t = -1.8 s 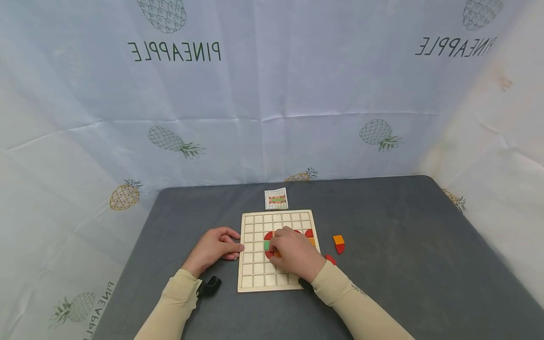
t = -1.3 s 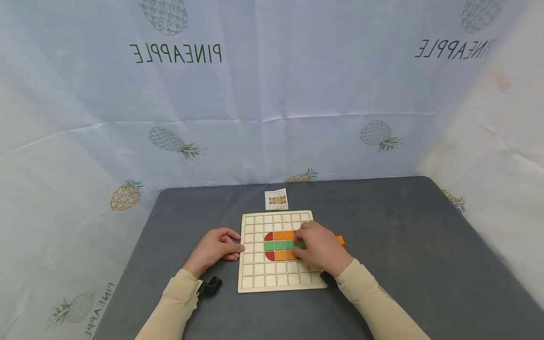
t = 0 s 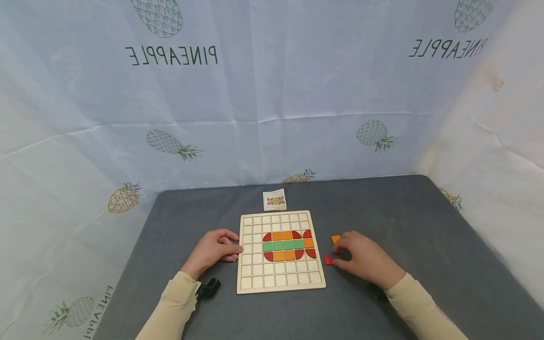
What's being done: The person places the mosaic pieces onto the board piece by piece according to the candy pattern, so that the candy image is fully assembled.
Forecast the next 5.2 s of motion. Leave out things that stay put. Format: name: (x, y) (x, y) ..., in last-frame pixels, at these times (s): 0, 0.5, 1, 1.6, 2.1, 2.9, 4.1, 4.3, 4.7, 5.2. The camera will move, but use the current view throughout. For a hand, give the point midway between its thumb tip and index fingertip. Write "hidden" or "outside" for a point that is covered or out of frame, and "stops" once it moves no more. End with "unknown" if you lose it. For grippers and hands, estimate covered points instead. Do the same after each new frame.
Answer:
red quarter-circle mosaic piece: (329, 260) (328, 258) (323, 246) (264, 234) (257, 234) stops
right hand: (336, 263) (329, 264) (322, 252) (262, 239) (255, 240) (257, 241) (340, 245) (338, 246) (336, 247) (334, 246)

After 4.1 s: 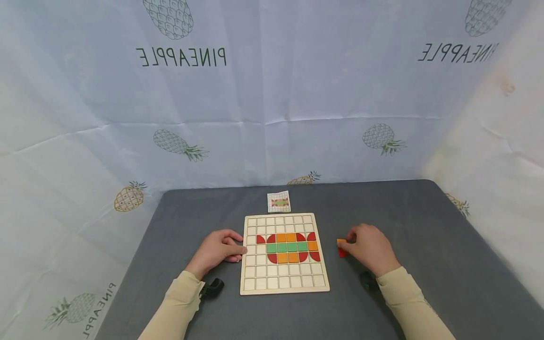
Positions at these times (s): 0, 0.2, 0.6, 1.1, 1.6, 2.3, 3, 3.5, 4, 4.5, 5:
orange square mosaic piece: (341, 242) (340, 242) (338, 243) (336, 242) (297, 239) (261, 248) stops
right hand: (345, 248) (343, 249) (340, 250) (339, 249) (298, 245) (262, 253) (263, 253) (277, 249) (340, 254) (345, 260) (333, 257)

